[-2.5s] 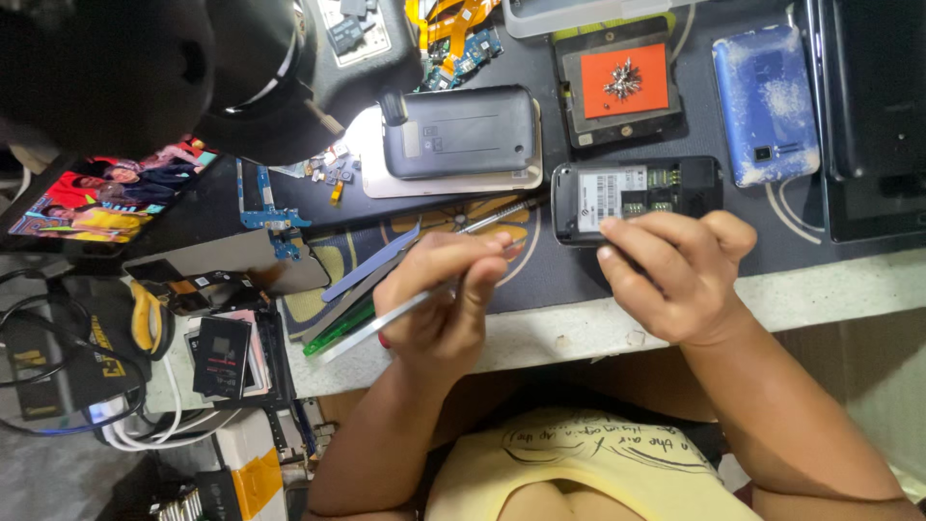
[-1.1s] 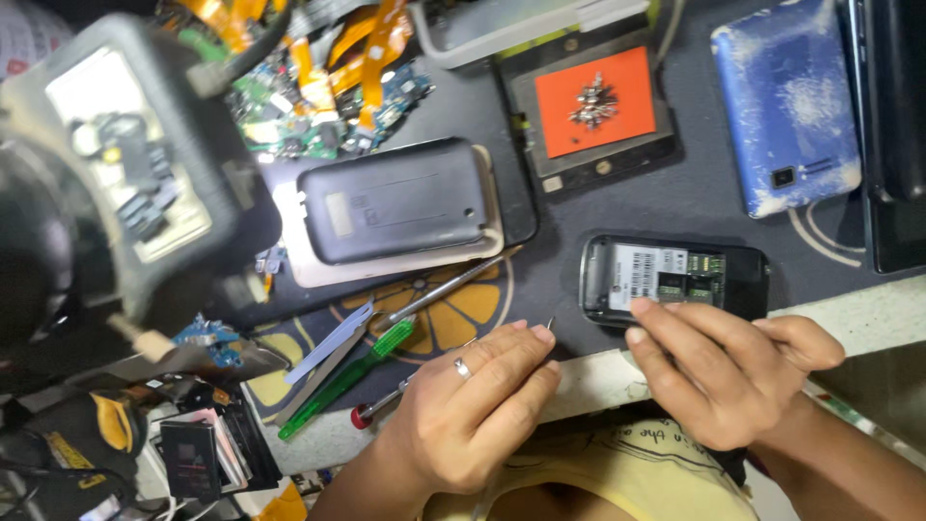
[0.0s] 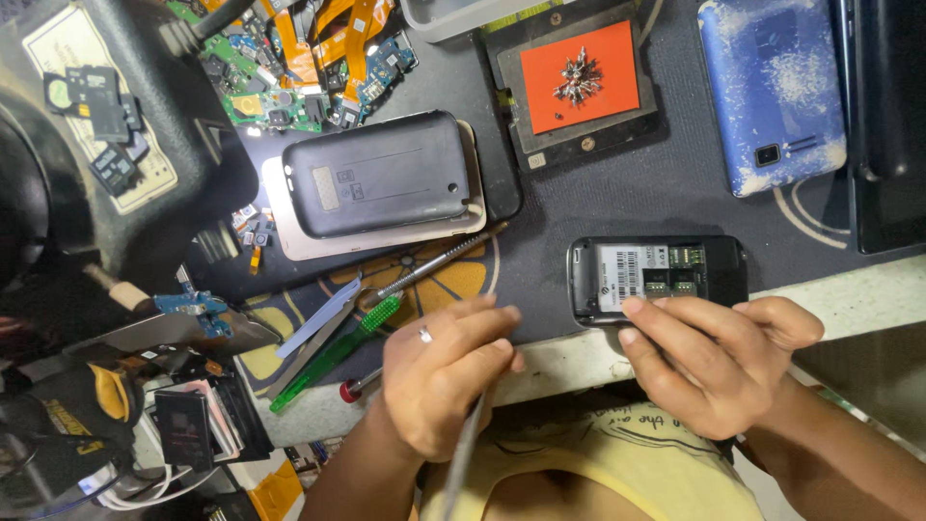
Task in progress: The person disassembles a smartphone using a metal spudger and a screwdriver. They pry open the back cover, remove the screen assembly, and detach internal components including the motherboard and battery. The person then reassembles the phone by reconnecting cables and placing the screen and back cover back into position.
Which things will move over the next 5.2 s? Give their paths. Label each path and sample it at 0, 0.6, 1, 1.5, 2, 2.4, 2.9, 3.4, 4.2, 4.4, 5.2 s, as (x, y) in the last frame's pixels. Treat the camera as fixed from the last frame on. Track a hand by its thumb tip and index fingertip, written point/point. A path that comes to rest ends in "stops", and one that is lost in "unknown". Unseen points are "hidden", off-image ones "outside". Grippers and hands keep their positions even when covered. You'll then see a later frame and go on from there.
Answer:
black phone body: (658, 279) (658, 279) (658, 279) (658, 279) (658, 279) (658, 279) (658, 279) (627, 358) (627, 345) (634, 323) (637, 337)
metal spudger: (473, 420) (478, 362) (497, 378) (501, 377) (480, 404) (473, 356) (487, 341) (448, 393) (472, 510) (479, 513) (463, 362)
left hand: (522, 356)/(509, 335) (458, 382)/(448, 366) (477, 394)/(465, 379) (484, 411)/(472, 399) (475, 418)/(462, 396) (450, 378)/(442, 356) (456, 365)/(455, 339) (469, 410)/(453, 403) (556, 424)/(527, 435) (562, 422)/(525, 436) (570, 378)/(538, 383)
right hand: (631, 339)/(629, 336) (626, 334)/(629, 344) (626, 335)/(627, 344) (621, 334)/(626, 339) (619, 335)/(624, 329) (638, 343)/(631, 333) (631, 343)/(628, 345) (645, 385)/(647, 390) (589, 348)/(611, 359) (578, 327)/(614, 337) (560, 362)/(630, 344)

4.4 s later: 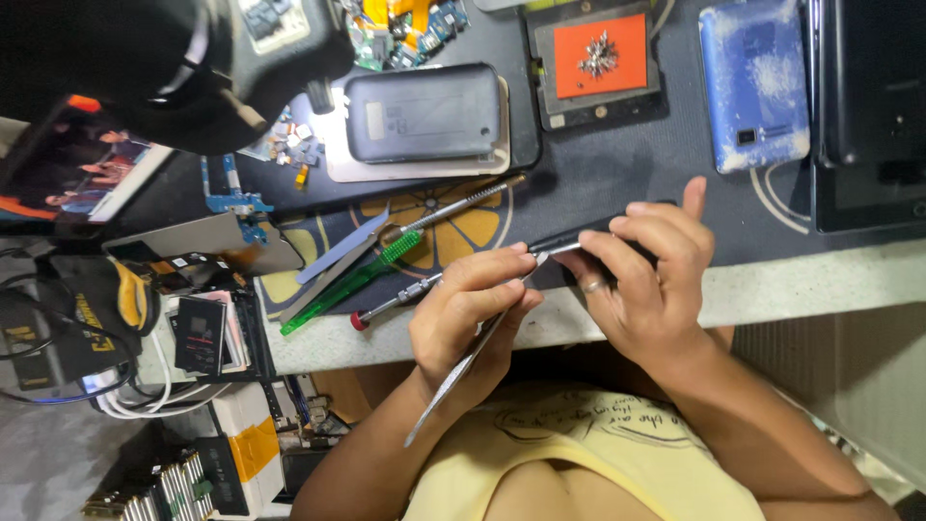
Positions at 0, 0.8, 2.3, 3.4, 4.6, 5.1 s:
metal spudger: (467, 359) (468, 230) (550, 337) (490, 286) (578, 405) (463, 227)
left hand: (542, 292)/(512, 287) (550, 247)/(525, 255) (564, 312)/(568, 296) (547, 280)/(532, 277) (580, 325)/(553, 328) (549, 263)/(535, 265)
right hand: (560, 249)/(588, 240) (544, 270)/(600, 249) (566, 261)/(597, 254) (537, 273)/(601, 260) (556, 271)/(594, 256) (533, 275)/(597, 260)

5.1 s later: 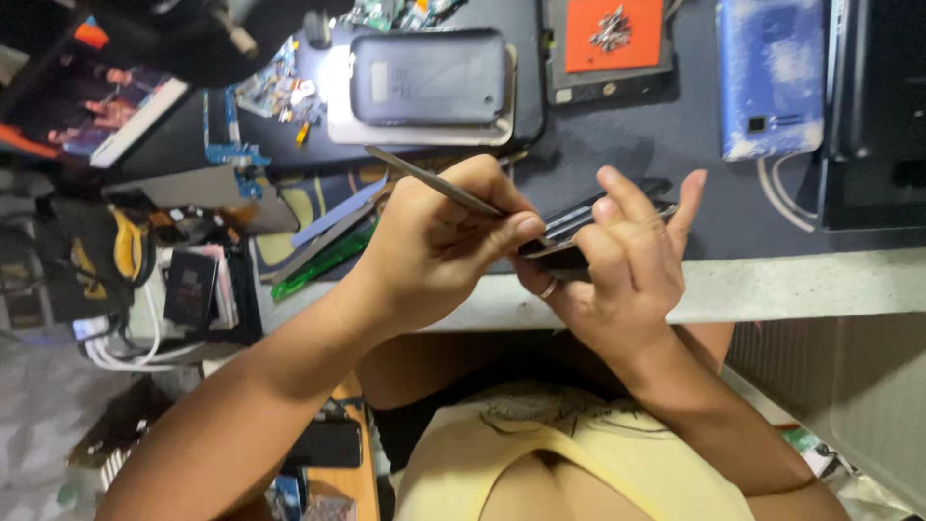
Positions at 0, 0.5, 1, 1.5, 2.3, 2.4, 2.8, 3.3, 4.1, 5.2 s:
black phone body: (596, 232) (589, 237) (589, 238) (581, 246) (585, 228) (581, 229) (586, 227) (589, 237) (582, 227) (554, 218)
metal spudger: (449, 190) (493, 152) (537, 260) (523, 181) (567, 309) (558, 374) (505, 378) (464, 229) (581, 343) (506, 380)
left hand: (532, 232)/(519, 233) (554, 202)/(525, 207) (554, 266)/(539, 251) (556, 241)/(534, 227) (545, 281)/(547, 263) (545, 310)/(530, 294) (533, 308)/(534, 271) (517, 235)/(514, 237) (547, 303)/(539, 286) (532, 294)/(518, 281)
right hand: (522, 250)/(586, 236) (520, 249)/(581, 241) (551, 250)/(581, 244) (525, 260)/(576, 248) (539, 254)/(577, 241) (551, 244)/(575, 239) (543, 263)/(575, 246) (518, 255)/(580, 245) (553, 254)/(578, 249) (541, 260)/(616, 193)

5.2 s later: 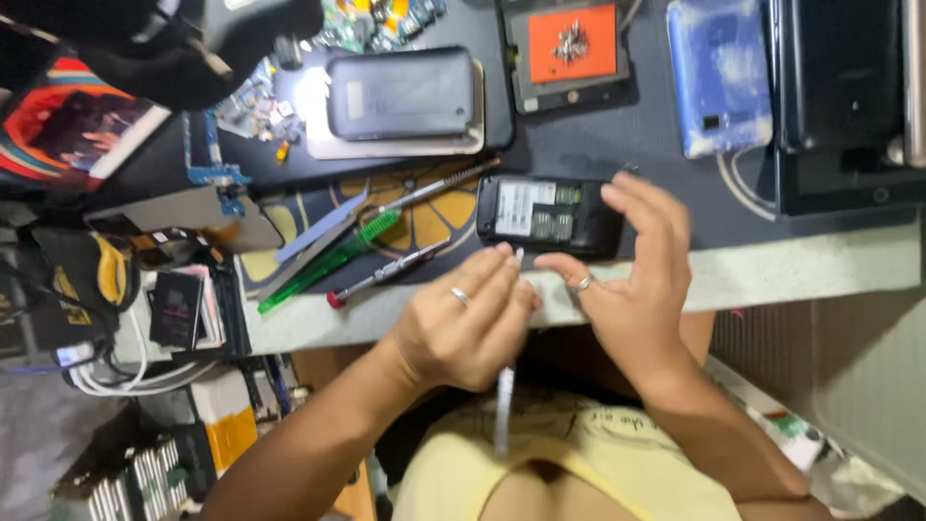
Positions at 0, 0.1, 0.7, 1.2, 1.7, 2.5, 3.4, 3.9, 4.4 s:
black phone body: (551, 214) (564, 209) (569, 202) (591, 223) (442, 255) (495, 216) (524, 235) (517, 248) (483, 233)
metal spudger: (508, 369) (466, 359) (597, 290) (605, 225) (381, 269) (418, 236) (434, 190) (424, 192) (478, 310)
silver phone front frame: hidden hidden hidden hidden (456, 261) (517, 206) (554, 234) (578, 237) (582, 210)
small keypad button strip: hidden hidden (656, 187) (660, 185) (594, 189) (419, 164) stops
left hand: (531, 286)/(518, 273) (521, 287)/(508, 274) (561, 255)/(573, 220) (580, 267)/(590, 182) (453, 336)/(455, 229) (525, 265)/(469, 177) (542, 278)/(516, 214) (555, 279)/(503, 222) (532, 255)/(481, 246)
right hand: (539, 255)/(610, 189) (563, 259)/(629, 183) (670, 224)/(694, 143) (653, 202)/(667, 170) (610, 188)/(607, 163) (520, 296)/(491, 144) (548, 284)/(512, 193) (560, 286)/(505, 213) (559, 240)/(533, 192)

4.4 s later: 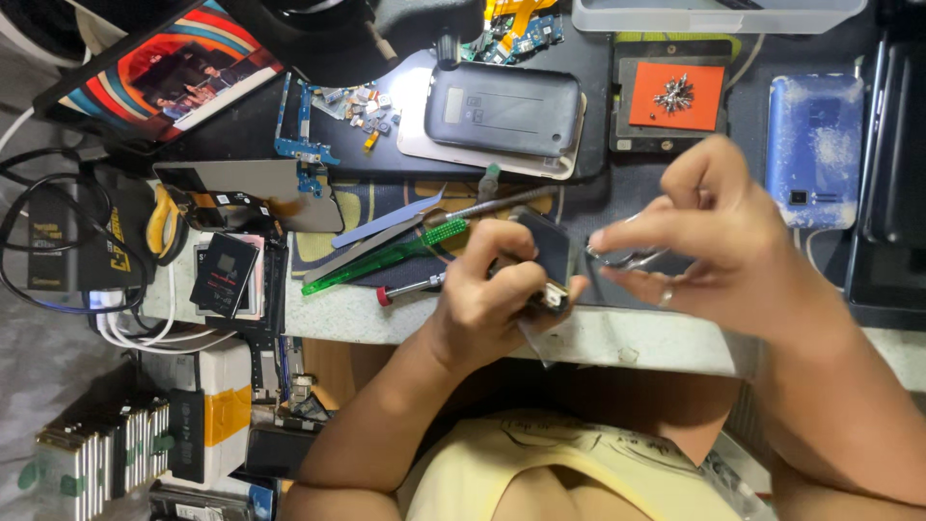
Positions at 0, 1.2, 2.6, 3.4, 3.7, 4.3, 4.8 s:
black phone body: (540, 260) (618, 261) (630, 263) (626, 230) (627, 242) (619, 237) (620, 234)
metal spudger: (527, 333) (575, 364) (444, 208) (567, 341) (566, 345) (560, 372) (566, 360)
silver phone front frame: (637, 253) (739, 174) (519, 99) (516, 90) stops
left hand: (583, 288)/(544, 272) (564, 319)/(583, 301) (454, 150)/(462, 140) (575, 320)/(566, 266) (574, 312)/(576, 276) (556, 324)/(569, 303) (566, 315)/(570, 294)
right hand: (611, 278)/(601, 230) (757, 136)/(813, 173) (684, 247)/(711, 122) (652, 274)/(635, 172) (658, 249)/(637, 148) (651, 234)/(638, 152) (653, 231)/(632, 168)

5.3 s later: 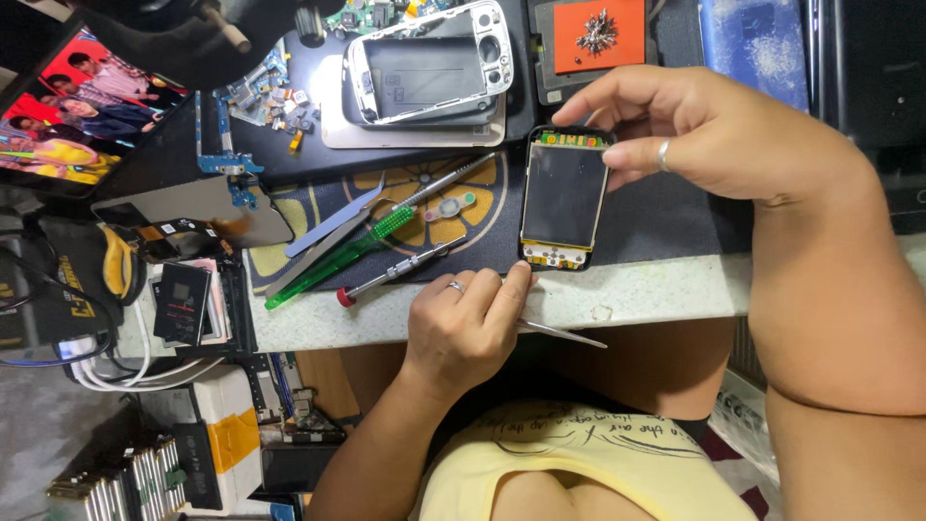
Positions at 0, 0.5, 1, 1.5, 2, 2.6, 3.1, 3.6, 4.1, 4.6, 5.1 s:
black phone body: (564, 198) (559, 225) (557, 219) (550, 198) (566, 217) (554, 214) (536, 219) (539, 217) (546, 211) (537, 212) (538, 217)
metal spudger: (532, 326) (550, 271) (547, 264) (521, 334) (510, 313) (387, 361) (444, 345) (507, 338) (507, 316) (545, 346) (554, 356)
left hand: (527, 284)/(523, 265) (558, 281)/(549, 179) (551, 268)/(543, 177) (504, 284)/(504, 269) (506, 279)/(496, 253) (432, 348)/(451, 301) (479, 309)/(477, 299) (542, 304)/(545, 294) (547, 284)/(554, 271) (558, 316)/(548, 313) (572, 323)/(555, 319)
right hand: (608, 165)/(564, 123) (603, 212)/(567, 153) (600, 184)/(574, 146) (592, 157)/(567, 131) (621, 239)/(639, 208) (600, 264)/(556, 179) (576, 259)/(551, 182) (603, 259)/(553, 178) (597, 259)/(554, 172) (587, 269)/(549, 175) (586, 267)/(543, 180)

